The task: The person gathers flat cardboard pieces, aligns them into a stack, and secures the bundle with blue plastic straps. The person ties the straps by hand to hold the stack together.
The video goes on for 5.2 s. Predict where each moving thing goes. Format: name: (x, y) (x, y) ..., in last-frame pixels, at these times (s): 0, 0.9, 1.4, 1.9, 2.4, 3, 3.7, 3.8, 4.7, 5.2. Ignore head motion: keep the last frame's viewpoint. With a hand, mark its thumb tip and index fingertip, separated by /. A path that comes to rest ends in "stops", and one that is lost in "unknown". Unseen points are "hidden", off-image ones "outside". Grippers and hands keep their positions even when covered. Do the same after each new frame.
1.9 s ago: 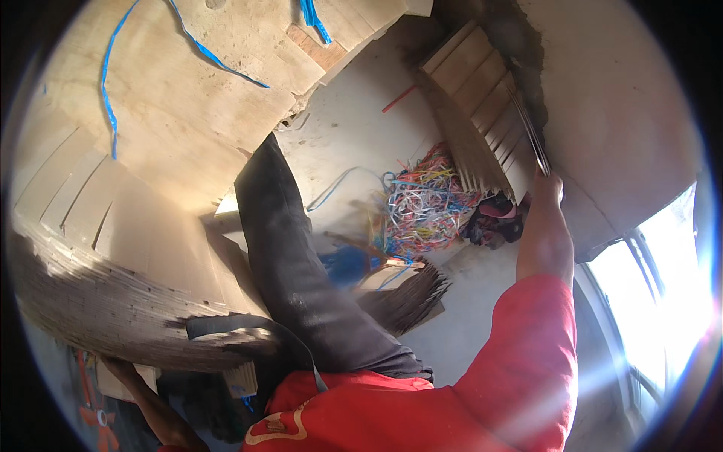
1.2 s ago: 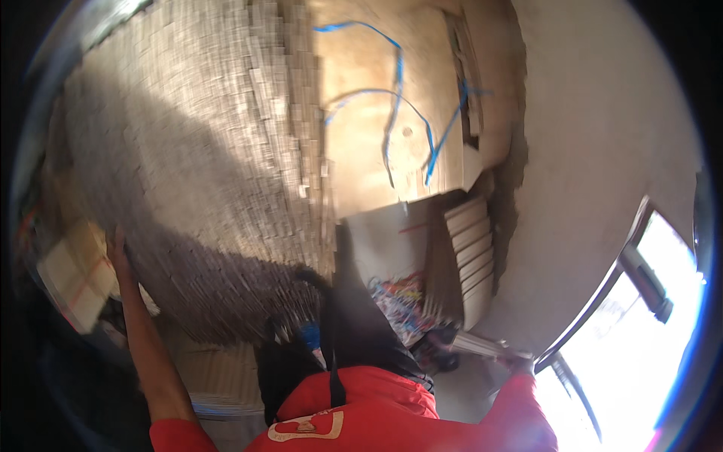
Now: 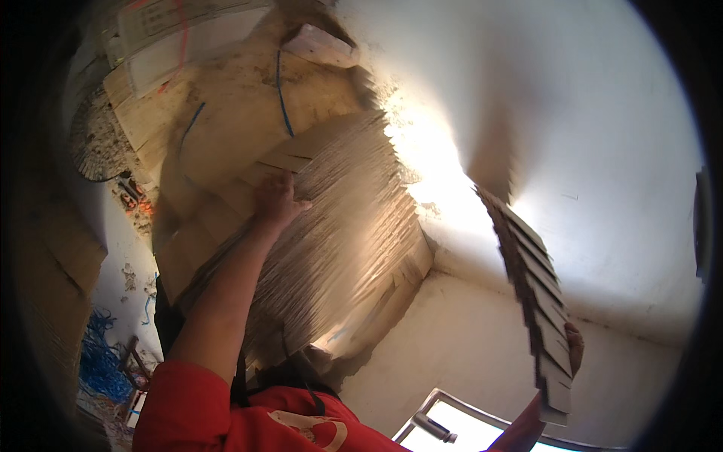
large stack of flat cardboard: (316, 243) (264, 269) (292, 258) (304, 232) (322, 220) (344, 215) (347, 215) (345, 214) (335, 205) (337, 187)
small bunch of slotted cardboard sheets: (531, 294) (371, 210) (213, 171) (244, 151) (259, 141) (304, 144) (292, 156) (289, 154) (281, 158) (299, 150)
left hand: (308, 207)/(288, 170) (306, 202)/(296, 175) (300, 200)/(285, 181) (260, 176)/(262, 148) (250, 160)/(277, 135) (270, 160)/(285, 138) (274, 167)/(286, 148) (276, 170)/(287, 147) (270, 187)/(276, 173) (272, 125)/(283, 116)
right hand: (567, 335)/(563, 325) (461, 184)/(446, 167) (277, 193)/(287, 172) (272, 199)/(284, 177) (269, 194)/(278, 175) (267, 192)/(275, 176) (269, 191)/(277, 176) (272, 189)/(278, 176) (272, 169)/(278, 165) (275, 170)/(283, 170)

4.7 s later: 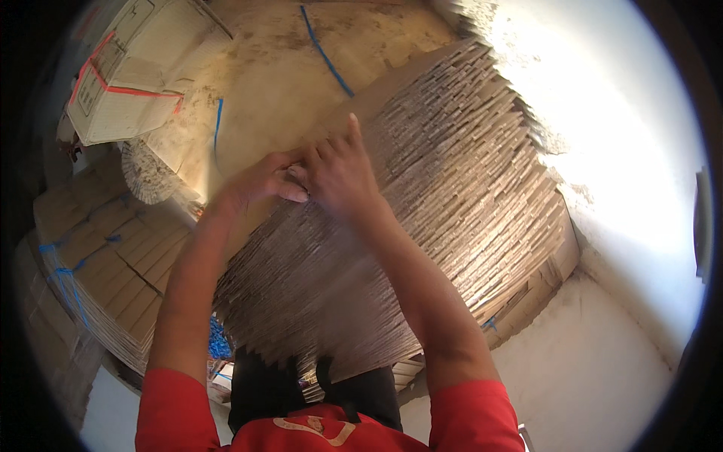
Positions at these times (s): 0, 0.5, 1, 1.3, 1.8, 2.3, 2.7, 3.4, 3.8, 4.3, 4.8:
large stack of flat cardboard: (390, 220) (385, 193) (379, 197) (378, 204) (404, 208) (413, 218) (450, 230) (466, 261) (446, 244) (433, 231) (421, 221)
small bunch of slotted cardboard sheets: (316, 147) (339, 129) (335, 132) (323, 142) hidden hidden hidden hidden hidden hidden hidden
blue plastic strap: (325, 56) (322, 60) (311, 96) (301, 103) (351, 70) (454, 261) (509, 302) (526, 306) (514, 297) (468, 257) (461, 256)
left hand: (301, 193)/(318, 166) (329, 94)/(341, 79) (294, 90)/(296, 87) (316, 83)/(332, 84) (346, 75)/(353, 81) (478, 345)/(497, 337) (488, 325)/(491, 322) (479, 294)/(482, 297) (475, 283)/(475, 286) stops
right hand: (297, 168)/(315, 156) (300, 169)/(318, 164) (300, 170)/(319, 165) (301, 168)/(322, 166) (301, 172)/(318, 176) (299, 171)/(317, 171) (304, 183)/(312, 159) (431, 290)/(449, 281) (443, 296)/(457, 283) (461, 242)/(475, 238) (431, 276)/(429, 278)

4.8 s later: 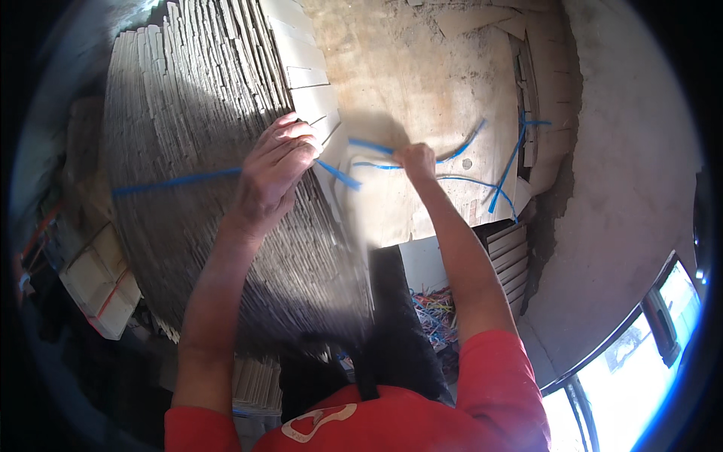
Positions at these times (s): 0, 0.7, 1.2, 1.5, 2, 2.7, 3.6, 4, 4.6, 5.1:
large stack of flat cardboard: (220, 175) (229, 180) (229, 180) (229, 180) (229, 180) (252, 182) (242, 191) (220, 204) (234, 190) (244, 182)
blue plastic strap: (232, 172) (201, 180) (220, 179) (199, 201) (189, 198) (201, 198) (221, 217) (223, 228) (265, 222) (264, 208)
left hand: (310, 153)/(314, 152) (333, 169)/(344, 151) (306, 183)/(314, 174) (288, 189)/(298, 182) (291, 187)/(294, 176) (121, 196)/(116, 181) (154, 188)/(123, 170) (234, 232)/(175, 168) (343, 141)/(355, 133) (277, 196)/(287, 181)
right hand: (397, 148)/(402, 150) (304, 180)/(313, 185) (349, 145)/(340, 139) (346, 148)/(344, 128) (288, 195)/(287, 195) (285, 189)/(277, 197) (287, 229)/(284, 229) (281, 227)/(276, 229) (298, 232)/(288, 227) (298, 222)/(285, 197)

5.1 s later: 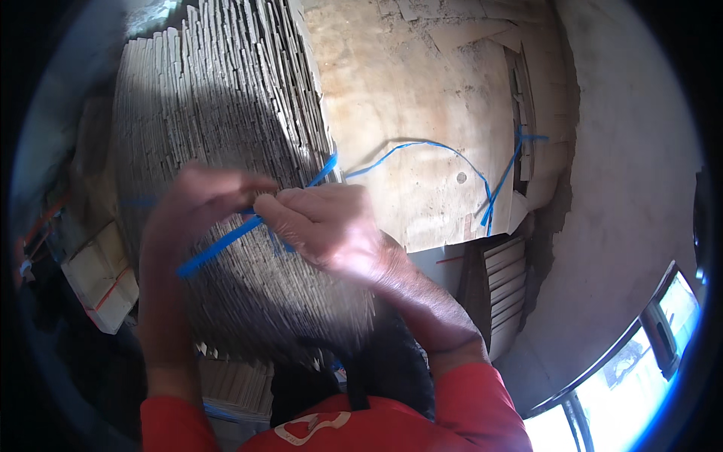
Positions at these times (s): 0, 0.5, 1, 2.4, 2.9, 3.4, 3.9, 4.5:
blue plastic strap: (249, 211) (207, 195) (187, 186) (235, 185) (212, 181) (232, 180) (271, 198) (200, 181)
left hand: (260, 201)/(272, 188) (298, 188)/(301, 186) (313, 169)/(307, 171) (329, 172)/(325, 166) (333, 159)/(331, 156) (205, 209)/(221, 174) (277, 196)/(286, 170) (278, 181)/(289, 165)
right hand: (280, 226)/(267, 202) (334, 152)/(316, 152) (367, 161)/(353, 164) (330, 168)/(322, 148) (312, 187)/(309, 187) (298, 189)/(291, 190) (300, 195)/(308, 177) (333, 169)/(331, 173)

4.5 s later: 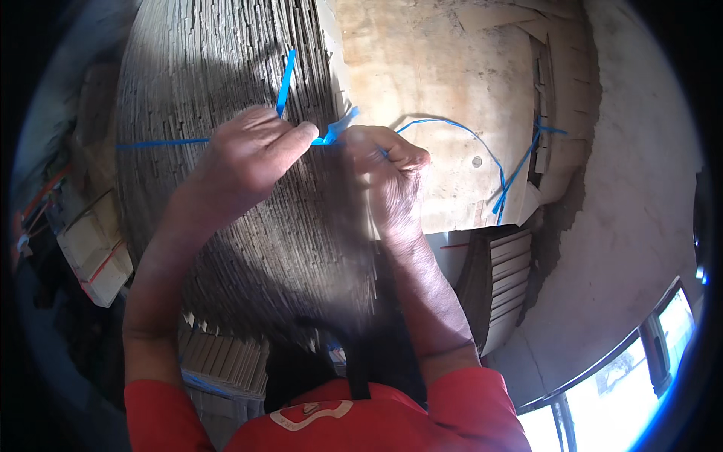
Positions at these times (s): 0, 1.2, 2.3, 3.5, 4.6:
blue plastic strap: (203, 141) (267, 131) (267, 125) (268, 126) (214, 120)
left hand: (290, 145)/(304, 128) (243, 101)/(240, 133) (235, 109)/(226, 146) (215, 112)/(214, 140) (353, 110)/(389, 79)
right hand: (351, 137)/(348, 141) (345, 121)/(344, 109) (393, 133)/(376, 120) (321, 83)/(366, 100) (357, 107)/(347, 105)

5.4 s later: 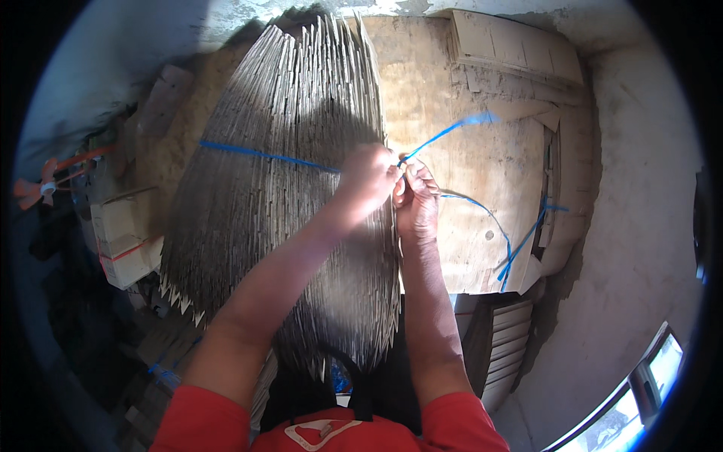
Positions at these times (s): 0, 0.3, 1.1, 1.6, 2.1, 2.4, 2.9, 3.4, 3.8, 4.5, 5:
large stack of flat cardboard: (294, 186) (294, 186) (294, 186) (294, 186) (294, 186) (294, 186) (294, 186) (294, 186) (295, 200) (304, 209) (275, 244)
blue plastic strap: (299, 162) (293, 158) (298, 158) (296, 158) (298, 157) (297, 157) (290, 152) (308, 155) (310, 142) (319, 140) (263, 155)
left hand: (395, 169)/(389, 175) (398, 170)/(395, 169) (397, 169)/(388, 170) (391, 168)/(383, 169) (396, 167)/(389, 169) (389, 169)/(388, 171) (367, 152)/(359, 156) (205, 186)/(185, 159) (196, 268)/(200, 253) (242, 295)/(218, 258) (252, 298)/(226, 268)
right hand: (406, 171)/(409, 161) (407, 183)/(411, 158) (403, 179)/(396, 180) (396, 180)/(400, 179) (396, 177)/(398, 177) (410, 169)/(407, 170) (400, 199)/(401, 190) (414, 260)/(432, 214) (376, 277)/(391, 249) (385, 270)/(414, 249) (213, 276)/(206, 251)

